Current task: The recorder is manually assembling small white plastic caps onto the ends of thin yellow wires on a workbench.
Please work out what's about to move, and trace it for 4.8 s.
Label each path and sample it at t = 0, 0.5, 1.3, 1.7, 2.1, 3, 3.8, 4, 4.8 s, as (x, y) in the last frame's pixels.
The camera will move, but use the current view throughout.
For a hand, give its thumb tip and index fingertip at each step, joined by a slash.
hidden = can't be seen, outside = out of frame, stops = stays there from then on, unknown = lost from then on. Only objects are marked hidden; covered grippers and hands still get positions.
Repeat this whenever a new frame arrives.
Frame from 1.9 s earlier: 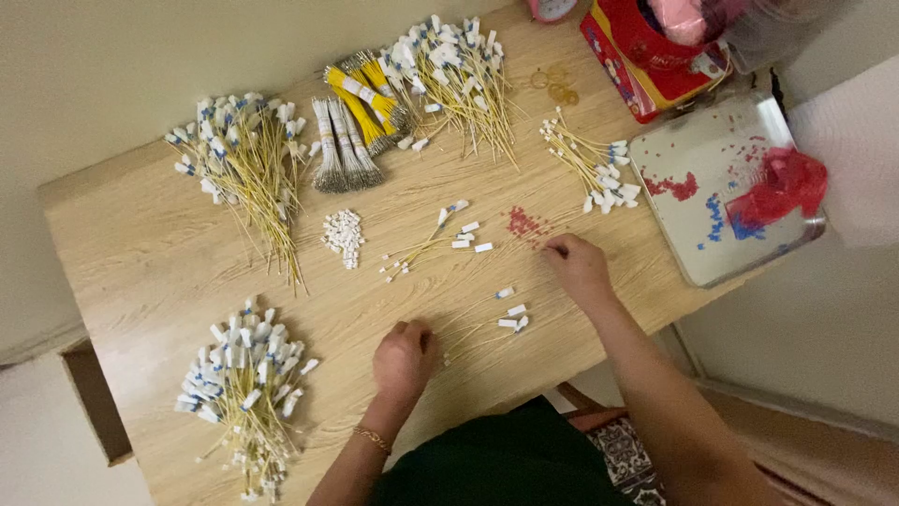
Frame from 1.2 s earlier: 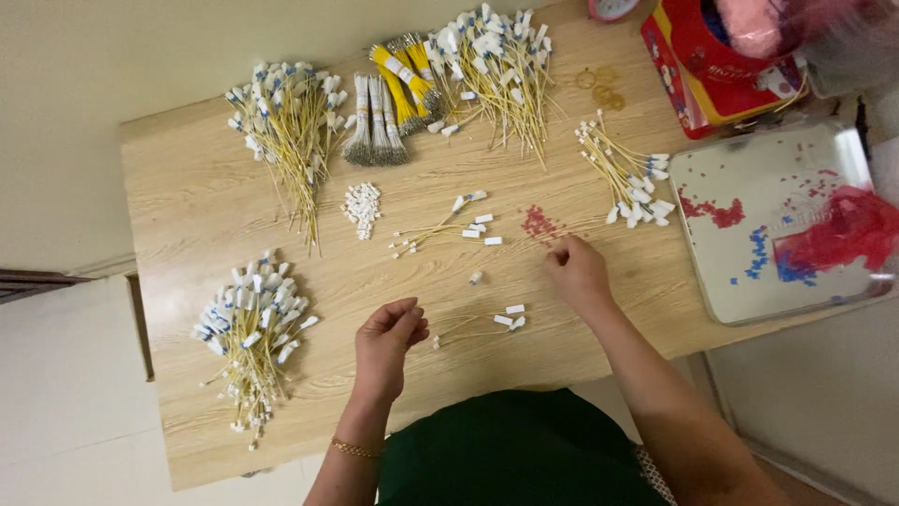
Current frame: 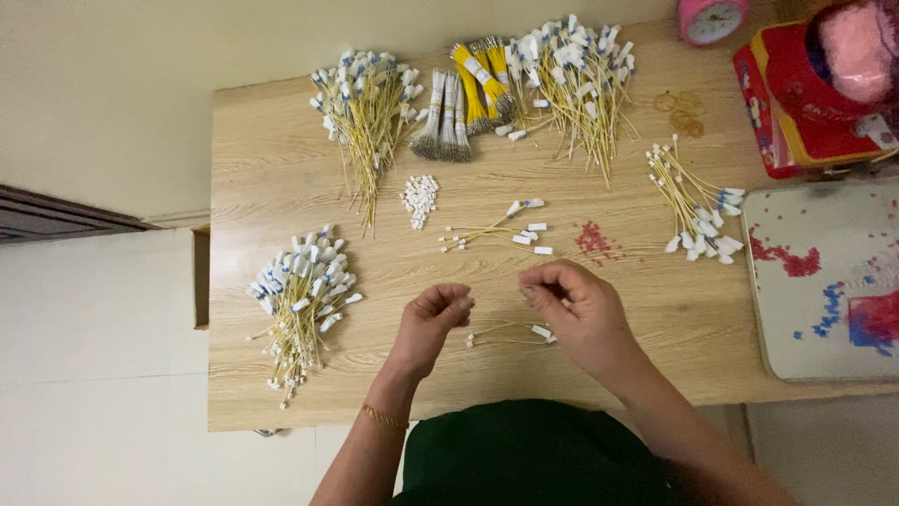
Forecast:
yellow wire with white connector: hidden hidden (491, 223) (475, 236) (468, 270) (476, 284) (529, 330) stops
yellow wire with white connector: hidden hidden hidden (474, 226) (474, 226) (474, 226) (474, 226) (474, 226) (465, 207)
left hand: (467, 303)/(464, 290) (453, 252)/(451, 245) (458, 225)/(458, 216) (442, 242)/(436, 231) (456, 272)/(457, 254) (467, 287)/(460, 259) (437, 233)/(441, 221) (439, 232)/(434, 230) (441, 219)/(438, 212)
right hand: (530, 292)/(525, 285) (562, 293)/(559, 288) (552, 266)/(551, 261) (500, 259)/(494, 251) (478, 277)/(472, 273) (491, 296)/(485, 290) (550, 307)/(547, 303) (652, 295)/(655, 291) (647, 275)/(653, 271)

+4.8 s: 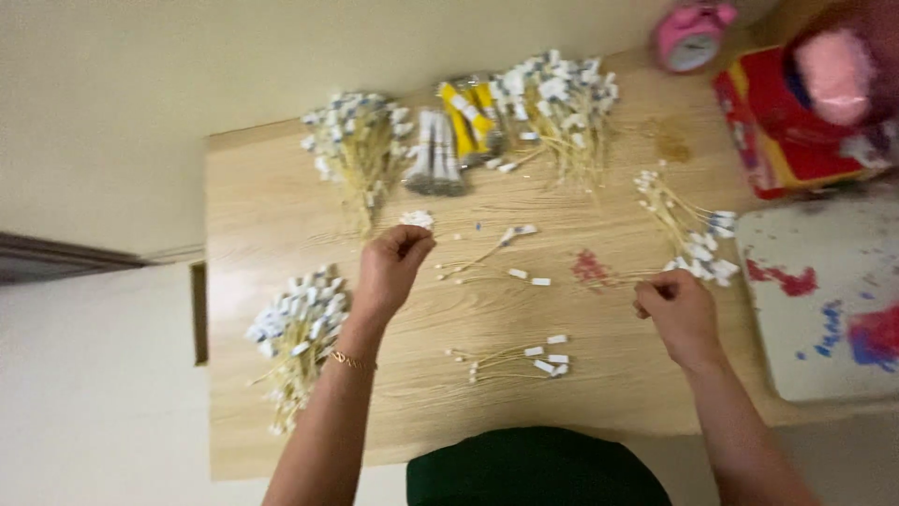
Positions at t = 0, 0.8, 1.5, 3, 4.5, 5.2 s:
yellow wire with white connector: (454, 235) (473, 307) (472, 316) (498, 339) (498, 339) hidden
left hand: (431, 246)/(428, 240) (462, 318)/(460, 302) (471, 326)/(463, 308) (438, 310)/(436, 306) (446, 268)/(443, 259) (474, 310)/(472, 296)
right hand: (638, 295)/(645, 291) (476, 315)/(474, 312) (481, 325)/(479, 325) (600, 317)/(602, 307) (567, 312)/(563, 297) (510, 337)/(507, 326)

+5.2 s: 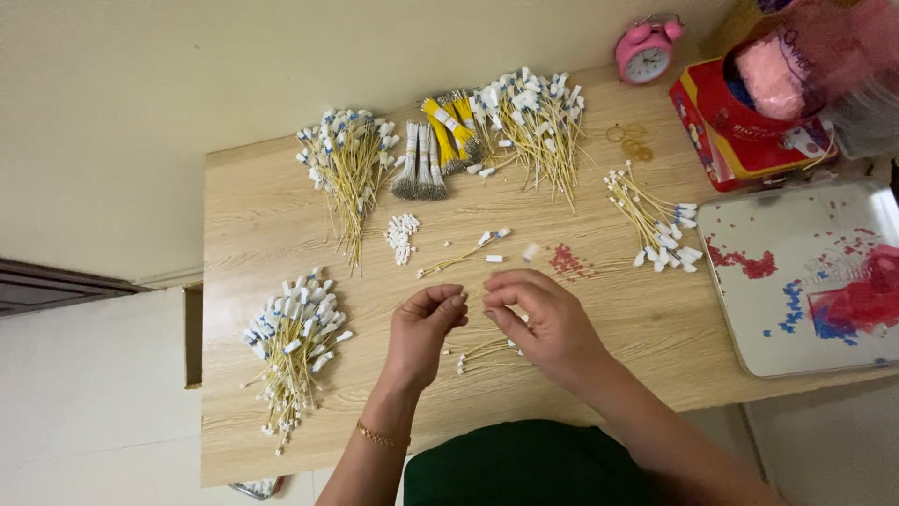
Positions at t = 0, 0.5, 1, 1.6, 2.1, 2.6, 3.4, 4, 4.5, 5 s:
yellow wire with white connector: (493, 277) (472, 323) (478, 332) (469, 347) (498, 330) hidden hidden hidden hidden hidden
yellow wire with white connector: (458, 263) (458, 263) (458, 263) (458, 263) (458, 263) (480, 280) (477, 290) (453, 308) (456, 313) (460, 314)
left hand: (460, 300)/(458, 288) (474, 327)/(461, 298) (477, 335)/(465, 302) (470, 355)/(462, 325) (423, 308)/(422, 300) (437, 296)/(433, 289) (452, 305)/(448, 300) (459, 318)/(450, 299) (471, 328)/(459, 300) (473, 332)/(463, 299)
right hand: (490, 312)/(487, 302) (479, 326)/(481, 326) (482, 334)/(482, 332) (475, 355)/(473, 351) (563, 307)/(558, 298) (607, 290)/(609, 286) (502, 313)/(497, 307) (480, 319)/(479, 316) (476, 326)/(472, 326) (477, 327)/(475, 327)

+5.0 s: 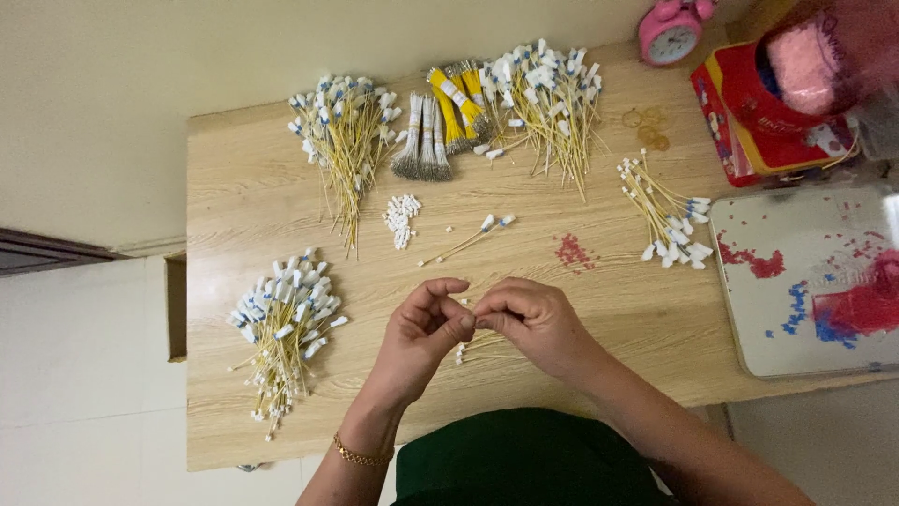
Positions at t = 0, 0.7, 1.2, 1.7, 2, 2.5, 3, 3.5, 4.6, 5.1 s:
yellow wire with white connector: (473, 240) (473, 240) (473, 240) (485, 245) (487, 269) (498, 263) (488, 250) (493, 278) (480, 312) (480, 315)
left hand: (474, 321)/(464, 286) (477, 337)/(471, 305) (440, 290)/(435, 281) (449, 273)/(445, 267) (448, 273)/(444, 264) (460, 277)/(454, 271) (452, 288)/(451, 273) (461, 304)/(459, 285) (465, 310)/(461, 286) (470, 317)/(464, 294)
right hand: (479, 317)/(477, 317) (484, 339)/(480, 335) (566, 305)/(566, 299) (583, 290)/(585, 284) (587, 288)/(595, 287) (576, 285)/(578, 276) (503, 309)/(498, 295) (476, 301)/(474, 299) (487, 314)/(485, 312) (490, 317)/(486, 318)

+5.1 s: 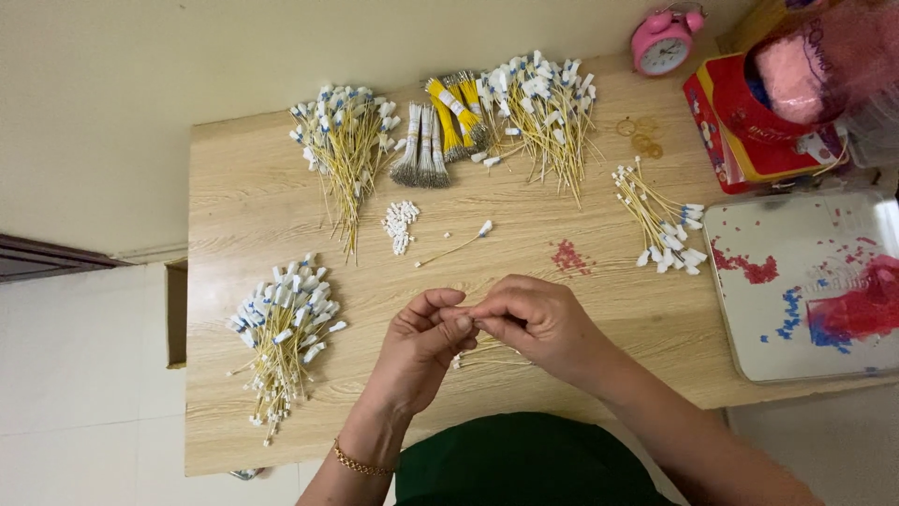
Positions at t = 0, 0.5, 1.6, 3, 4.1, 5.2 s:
yellow wire with white connector: (454, 249) (454, 249) (454, 249) (465, 290) (469, 308) hidden
left hand: (464, 321)/(458, 298) (463, 325)/(454, 295) (412, 298)/(406, 279) (451, 297)/(449, 284) (468, 313)/(458, 287) (449, 271)/(448, 259)
right hand: (483, 319)/(478, 321) (483, 331)/(478, 323) (576, 292)/(582, 285) (477, 304)/(471, 294) (476, 312)/(474, 314) (628, 299)/(633, 290)

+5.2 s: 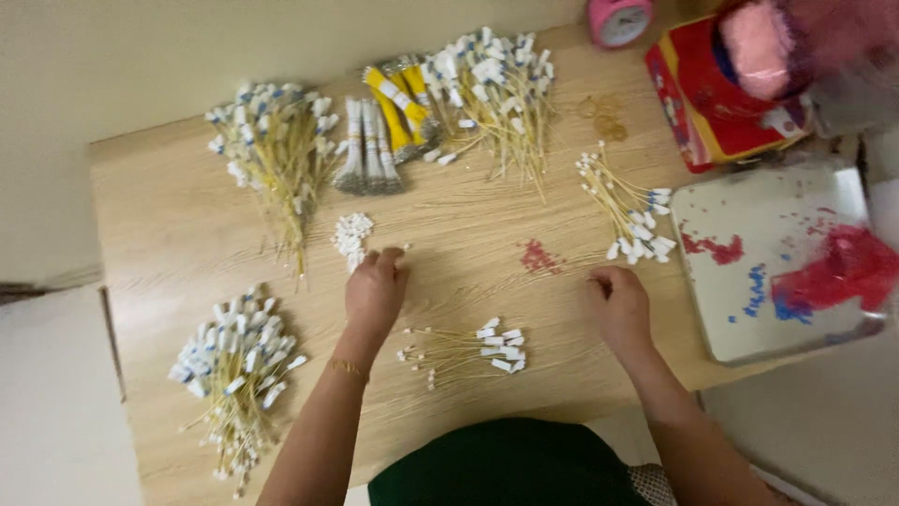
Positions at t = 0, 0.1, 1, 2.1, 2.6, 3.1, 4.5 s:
bunch of yellow wires with white connectors: (625, 208) (625, 208) (621, 209) (430, 267) stops
yellow wire with white connector: hidden hidden hidden hidden hidden (371, 281) (417, 338)
left hand: (403, 270)/(401, 257) (402, 258)/(396, 247) (459, 381)/(441, 322) (362, 320)/(350, 302) (374, 305)/(367, 301) (351, 301)/(348, 292) (416, 339)/(404, 310)
right hand: (590, 286)/(594, 277) (603, 286)/(605, 277) (625, 213)/(632, 219) (555, 252)/(554, 244) (562, 259)/(564, 259) (515, 290)/(514, 278) (422, 342)/(420, 338)

